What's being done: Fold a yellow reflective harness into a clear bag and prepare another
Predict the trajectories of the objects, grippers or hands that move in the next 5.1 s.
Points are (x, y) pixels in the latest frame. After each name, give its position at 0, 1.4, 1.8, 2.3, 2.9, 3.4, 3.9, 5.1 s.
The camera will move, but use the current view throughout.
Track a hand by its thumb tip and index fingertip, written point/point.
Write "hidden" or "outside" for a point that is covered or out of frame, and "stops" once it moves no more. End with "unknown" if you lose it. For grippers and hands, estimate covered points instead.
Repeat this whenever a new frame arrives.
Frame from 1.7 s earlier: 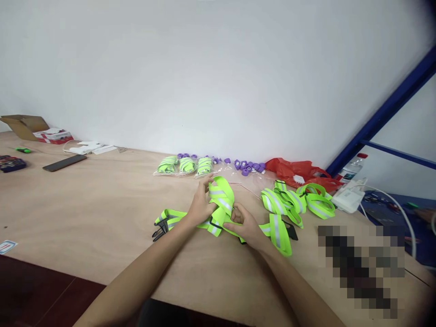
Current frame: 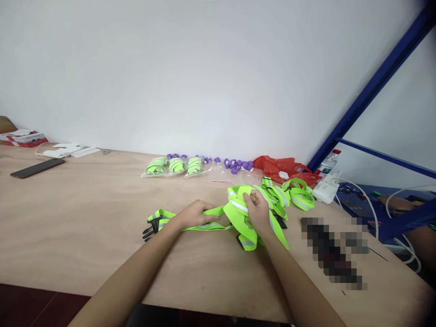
yellow reflective harness: (233, 215) (226, 218) (227, 213) (228, 216) (225, 215) (238, 205) (282, 238) (250, 217)
right hand: (243, 193)/(248, 200) (231, 209)/(227, 189) (238, 200)/(234, 192) (248, 195)/(246, 197) (251, 187)/(247, 205) (298, 188)/(298, 178) (315, 190)/(315, 183) (323, 208)/(328, 211)

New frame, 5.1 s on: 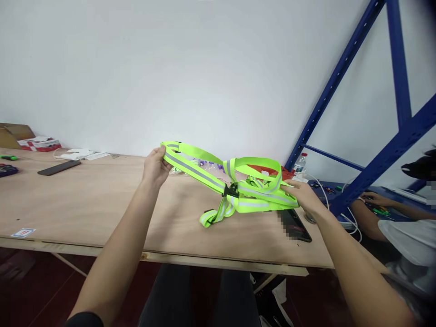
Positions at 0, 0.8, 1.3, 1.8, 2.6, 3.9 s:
yellow reflective harness: (232, 188) (200, 192) (195, 196) (190, 200) (221, 193) (209, 204)
left hand: (166, 143)/(164, 149) (195, 98)/(185, 80) unknown
right hand: (277, 183)/(282, 186) (261, 182)/(264, 184) (193, 241)/(202, 221) (199, 201)/(197, 203) (245, 181)/(249, 186) (219, 180)/(219, 179)

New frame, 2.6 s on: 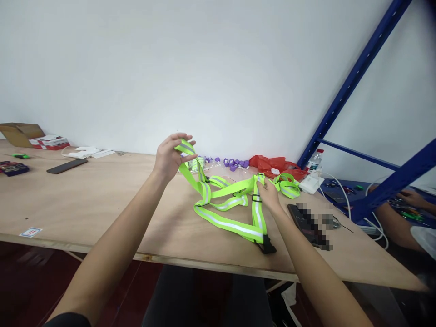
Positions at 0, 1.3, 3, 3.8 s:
yellow reflective harness: (228, 195) (216, 206) (212, 205) (216, 208)
left hand: (184, 142)/(185, 137) (175, 182)/(177, 179) (172, 147)/(166, 147) (158, 175)/(151, 170)
right hand: (255, 181)/(259, 187) (226, 179)/(226, 178) (285, 233)/(286, 217) (289, 217)/(289, 202)

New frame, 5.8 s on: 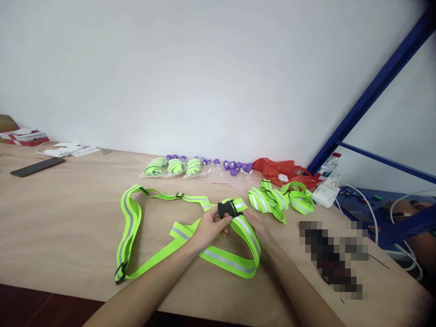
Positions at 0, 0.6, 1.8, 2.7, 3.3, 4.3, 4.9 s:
yellow reflective harness: (198, 225) (198, 224) (198, 225) (206, 230) (209, 231) (224, 236) (223, 239)
left hand: (237, 218)/(228, 216) (239, 223)/(231, 222) (236, 219)/(229, 222) (219, 211)/(215, 218) (207, 236)/(209, 229) (208, 265)/(213, 245) (205, 268)/(212, 244)
right hand: (242, 210)/(233, 215) (236, 217)/(232, 216) unknown

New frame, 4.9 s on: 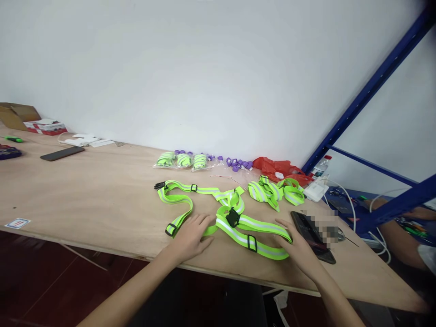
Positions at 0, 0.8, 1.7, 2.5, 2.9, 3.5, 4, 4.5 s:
yellow reflective harness: (226, 218) (228, 222) (217, 209) (207, 206) (212, 201) (232, 210) (237, 213) (225, 227)
left hand: (212, 237)/(218, 220) (232, 242)/(226, 223) (214, 192)/(222, 198) (191, 180)/(208, 194) (200, 181)/(217, 193) (225, 212)/(224, 206) (224, 210)/(226, 209) (258, 222)/(253, 199)
right hand: (273, 232)/(273, 219) (273, 213)/(274, 230) (247, 225)/(243, 225) (222, 213)/(220, 208) (254, 202)/(253, 205) (317, 192)/(317, 187) (307, 187)/(319, 173) (247, 211)/(247, 185)

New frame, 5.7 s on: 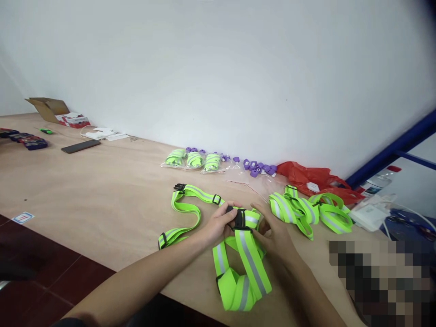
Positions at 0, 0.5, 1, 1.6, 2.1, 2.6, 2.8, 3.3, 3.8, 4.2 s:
left hand: (240, 209)/(239, 207) (239, 209)/(238, 208) (232, 201)/(233, 197) (255, 259)/(256, 247) (236, 209)/(241, 203) (235, 202)/(239, 202) (227, 193)/(233, 193) (224, 191)/(232, 186) (232, 198)/(240, 200) (242, 213)/(248, 211)
right hand: (251, 226)/(250, 206) (257, 223)/(258, 215) (258, 222)/(253, 213) (264, 212)/(263, 208) (258, 215)/(260, 218) (275, 207)/(276, 210) (268, 213)/(265, 211) (257, 229)/(257, 229) (272, 211)/(276, 213) (274, 214)/(281, 224)

